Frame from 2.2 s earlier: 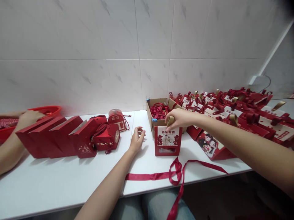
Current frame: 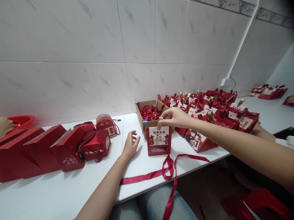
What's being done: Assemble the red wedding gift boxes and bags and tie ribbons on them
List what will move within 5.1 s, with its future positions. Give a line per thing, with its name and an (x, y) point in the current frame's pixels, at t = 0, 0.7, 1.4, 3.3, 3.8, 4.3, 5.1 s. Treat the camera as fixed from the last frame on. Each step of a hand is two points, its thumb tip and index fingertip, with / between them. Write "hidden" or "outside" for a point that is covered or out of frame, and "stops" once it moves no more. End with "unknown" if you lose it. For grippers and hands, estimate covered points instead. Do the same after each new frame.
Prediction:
small red gift box with wedding couple print: (68, 151) (68, 151) (68, 151) (68, 151) (68, 151) (68, 151) (46, 175)
left hand: (139, 136)/(137, 132) (139, 136)/(137, 132) (140, 135)/(137, 131) (140, 133)/(134, 130) (139, 138)/(137, 134) (77, 157)/(62, 156) (62, 187)/(46, 192)
right hand: (159, 123)/(161, 123) (163, 136)/(166, 133) (169, 133)/(166, 133) unknown

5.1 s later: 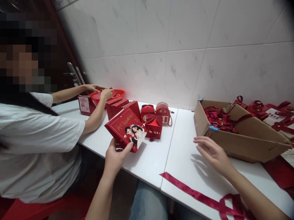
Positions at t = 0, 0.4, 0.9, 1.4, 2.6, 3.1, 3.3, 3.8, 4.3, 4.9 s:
small red gift box with wedding couple print: (127, 128) (193, 156) (196, 151) (196, 149) (209, 161) (207, 157) (209, 158) (208, 155) stops
left hand: (133, 142)/(125, 138) (208, 183)/(197, 161) (185, 133)/(180, 133) (185, 132)/(181, 133) (187, 164)/(194, 144) (189, 145)/(197, 138) (192, 144)/(201, 142) (203, 138)/(201, 140) (200, 139)/(199, 141) (200, 140)/(198, 142)
right hand: (197, 147)/(193, 145) (205, 172)/(185, 141) (205, 150)/(204, 134) (218, 138)/(210, 138) (226, 181)/(227, 157) (221, 150)/(215, 144) (225, 153)/(218, 144) (246, 120)/(235, 115) (218, 118)/(218, 117) (219, 118)/(219, 117)

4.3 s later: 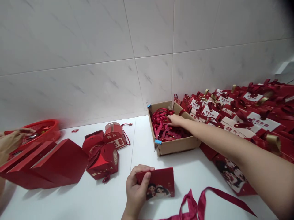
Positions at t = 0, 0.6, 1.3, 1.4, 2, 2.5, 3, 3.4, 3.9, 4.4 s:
small red gift box with wedding couple print: (159, 183) (158, 185) (158, 190) (157, 189) (153, 188) (151, 195) (150, 192) (152, 187) (150, 191) (151, 194)
red handle strap: hidden hidden (178, 116) (179, 115) (181, 136) (166, 188) (167, 217) (162, 219) outside (184, 193)
left hand: (148, 171)/(149, 173) (148, 172)/(149, 173) (148, 174)/(148, 175) (147, 174)/(148, 176) (145, 174)/(145, 176) (146, 181)/(147, 188) (152, 213)/(163, 211) (152, 214)/(158, 218) outside (135, 199)/(133, 200)
right hand: (167, 124)/(167, 122) (167, 123)/(168, 121) (175, 107)/(173, 106) (176, 106)/(174, 106) (180, 129)/(179, 127) (169, 179)/(167, 186) (170, 212)/(169, 218) outside/(161, 217) outside (187, 179)/(187, 176)

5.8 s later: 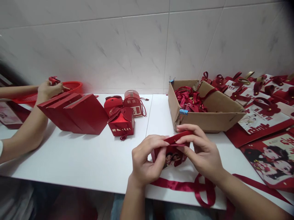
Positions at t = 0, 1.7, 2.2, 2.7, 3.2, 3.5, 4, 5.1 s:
small red gift box with wedding couple print: (171, 152) (174, 167) (172, 168) (171, 162) (174, 159) (172, 157) (172, 157) (171, 153)
red handle strap: (177, 145) (173, 184) (177, 183) (180, 189) (174, 175) (174, 172) (173, 169) (169, 134)
left hand: (163, 151)/(171, 146) (163, 180)/(171, 180) (170, 174)/(186, 173) (181, 179)/(191, 175) (165, 169)/(173, 153) (164, 168)/(172, 153) (167, 169)/(180, 150) (166, 151)/(167, 141)
right hand: (179, 144)/(178, 145) (192, 193)/(182, 189) (196, 186)/(187, 189) (192, 180)/(189, 180) (188, 166)/(182, 162) (189, 162)/(179, 158) (191, 162)/(186, 166) (184, 147)/(182, 142)

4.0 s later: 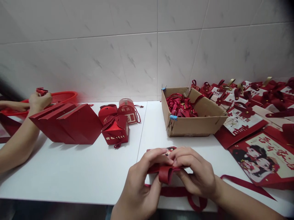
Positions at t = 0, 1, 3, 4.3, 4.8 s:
small red gift box with wedding couple print: (164, 163) (165, 159) (157, 123) stops
larger red gift box with window: (80, 125) (80, 125) (169, 166) (192, 174) (184, 168)
red handle strap: (165, 174) (161, 140) (156, 104) stops
left hand: (158, 174)/(167, 154) (158, 157)/(159, 148) (121, 147)/(125, 144) unknown
right hand: (180, 165)/(174, 169) (173, 152)/(172, 147) (184, 140)/(168, 133) (233, 160)/(206, 164) (207, 147)/(190, 151)

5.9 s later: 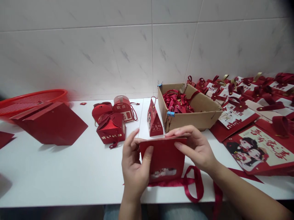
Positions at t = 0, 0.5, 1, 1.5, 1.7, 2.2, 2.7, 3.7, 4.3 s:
larger red gift box with window: (163, 160) (165, 161) (174, 164) (177, 165) (176, 165) (177, 166) (177, 168) (205, 192) (207, 182)
cardboard box of red ribbons: (187, 108) (187, 108) (188, 105) (190, 104) (191, 105) (190, 105) (189, 105) (193, 104) (191, 104)
left hand: (150, 145)/(140, 132) (153, 148)/(142, 136) (161, 148)/(160, 150) (166, 149)/(167, 150) (164, 149)/(166, 150) (164, 149)/(166, 149) (166, 149)/(167, 149) (189, 161)/(189, 163) (188, 154)/(189, 144)
right hand: (177, 144)/(175, 138) (190, 134)/(179, 128) (202, 135)/(194, 133) (197, 141)/(193, 135) (197, 143)/(193, 135) (200, 140)/(193, 136) (193, 129)/(196, 138) (191, 130)/(182, 136) (182, 129)/(181, 132)

